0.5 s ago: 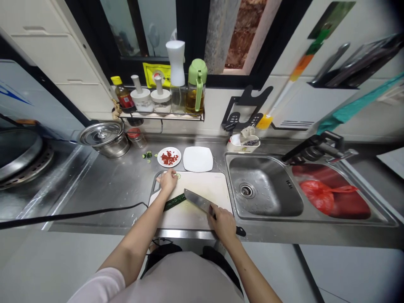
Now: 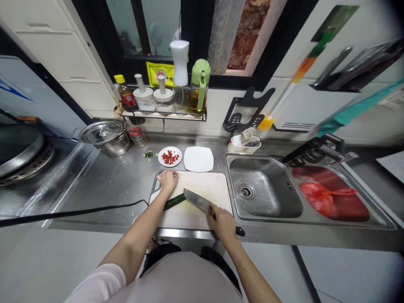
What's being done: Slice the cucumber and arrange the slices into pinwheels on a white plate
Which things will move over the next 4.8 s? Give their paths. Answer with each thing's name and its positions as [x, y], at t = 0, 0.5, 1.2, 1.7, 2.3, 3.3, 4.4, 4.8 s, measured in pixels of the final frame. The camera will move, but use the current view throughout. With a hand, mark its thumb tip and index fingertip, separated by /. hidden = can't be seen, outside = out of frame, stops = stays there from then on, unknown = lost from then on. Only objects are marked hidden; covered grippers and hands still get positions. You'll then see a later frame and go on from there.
kitchen knife with black handle: [205, 205] [204, 204] [202, 200] [198, 198] [192, 202] [189, 198] stops
left hand: [176, 175]/[177, 176] [174, 178]/[176, 175] [178, 196]/[181, 194] [181, 201]/[184, 196] stops
right hand: [212, 212]/[211, 205] [212, 212]/[210, 205] [208, 207]/[206, 205] [203, 205]/[203, 206] [197, 210]/[197, 210] [194, 205]/[193, 204] stops

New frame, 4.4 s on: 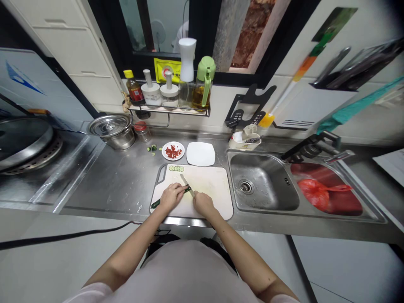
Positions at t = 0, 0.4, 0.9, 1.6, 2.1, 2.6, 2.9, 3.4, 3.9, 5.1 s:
kitchen knife with black handle: [191, 189] [190, 190] [194, 195] [190, 190] [193, 195] [190, 190] [192, 192] [199, 197] [201, 192] [203, 197]
left hand: [183, 191]/[188, 187] [183, 191]/[188, 188] [183, 191]/[188, 186] [183, 191]/[188, 187] [183, 191]/[187, 187] [183, 191]/[187, 187] [184, 191]/[187, 188] [184, 191]/[188, 187] [180, 186]/[181, 186] [187, 181]/[188, 181]
right hand: [197, 197]/[195, 197] [196, 196]/[193, 196] [200, 203]/[197, 202] [196, 196]/[193, 195] [199, 202]/[197, 201] [196, 197]/[193, 195] [198, 199]/[195, 198] [203, 204]/[203, 205] [208, 202]/[205, 192] [207, 206]/[203, 196]

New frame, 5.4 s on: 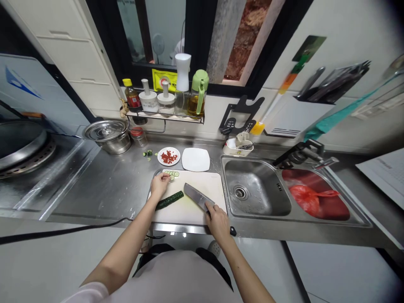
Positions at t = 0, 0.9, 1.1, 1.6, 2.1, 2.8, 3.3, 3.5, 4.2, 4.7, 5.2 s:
kitchen knife with black handle: [202, 202] [203, 200] [202, 199] [201, 199] [200, 197] [197, 197] [198, 198] [195, 197] [189, 198] [187, 195] [187, 196]
thin cucumber slice: [170, 177] [179, 174] stops
left hand: [170, 177]/[170, 176] [177, 173]/[178, 173] [178, 173]/[178, 173] [177, 172]/[177, 173] [168, 171]/[168, 170] [176, 197]/[177, 196] [179, 198]/[180, 192] [179, 195]/[181, 192] stops
right hand: [209, 213]/[207, 202] [210, 212]/[207, 201] [209, 212]/[207, 201] [207, 210]/[205, 199] [206, 208]/[205, 198] [203, 207]/[200, 198] [203, 206]/[201, 203] [200, 203]/[201, 205] [195, 205]/[195, 205] [193, 203]/[192, 203] [193, 204]/[191, 204]

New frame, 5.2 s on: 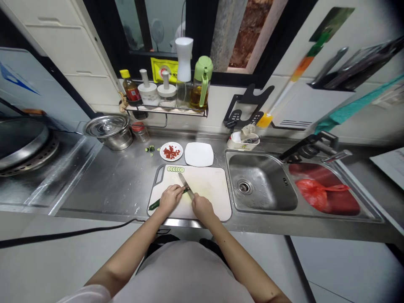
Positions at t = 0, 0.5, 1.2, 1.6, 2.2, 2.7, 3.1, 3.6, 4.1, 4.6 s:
right hand: [196, 200]/[195, 200] [198, 205]/[196, 204] [195, 200]/[192, 199] [200, 207]/[197, 206] [194, 197]/[191, 195] [198, 205]/[196, 203] [194, 198]/[192, 195] [194, 198]/[192, 196] [200, 205]/[197, 204] [204, 201]/[202, 200]

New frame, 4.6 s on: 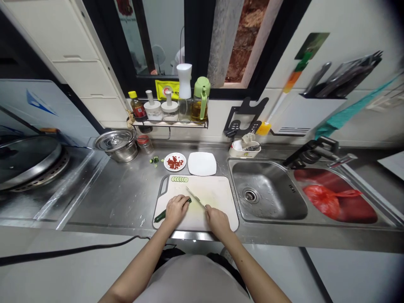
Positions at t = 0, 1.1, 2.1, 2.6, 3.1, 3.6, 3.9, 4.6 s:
kitchen knife with black handle: [201, 205] [207, 207] [214, 206] [214, 205] [214, 205] [212, 204] [210, 203] [204, 202]
thin cucumber slice: [197, 199] [196, 197] [187, 180] stops
left hand: [187, 202]/[189, 198] [196, 197]/[196, 195] [186, 180]/[186, 180] [185, 179]/[185, 179] [185, 178]/[185, 180] [180, 180]/[179, 179] [178, 192]/[179, 192] [186, 201]/[188, 199]
right hand: [209, 211]/[207, 211] [211, 215]/[208, 205] [220, 215]/[219, 206] [220, 214]/[219, 206] [220, 213]/[218, 206] [218, 211]/[216, 205] [215, 210]/[213, 205] [209, 209]/[209, 211]

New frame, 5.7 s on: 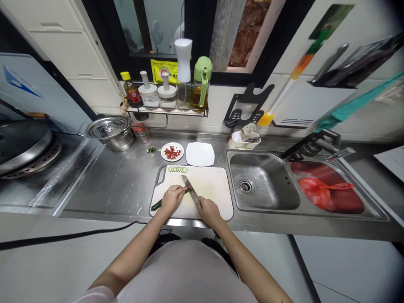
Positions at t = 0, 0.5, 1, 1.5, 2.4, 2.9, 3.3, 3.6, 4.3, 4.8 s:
kitchen knife with black handle: [194, 195] [195, 198] [192, 192] [193, 196] [190, 191] [186, 185] [189, 190] [192, 195] [187, 186] [191, 194]
right hand: [198, 201]/[198, 202] [201, 206]/[200, 207] [196, 199]/[196, 199] [198, 202]/[198, 203] [195, 198]/[194, 198] [190, 191]/[190, 191] [195, 198]/[194, 198] [197, 203]/[197, 204] [192, 193]/[192, 193] [196, 201]/[196, 201]

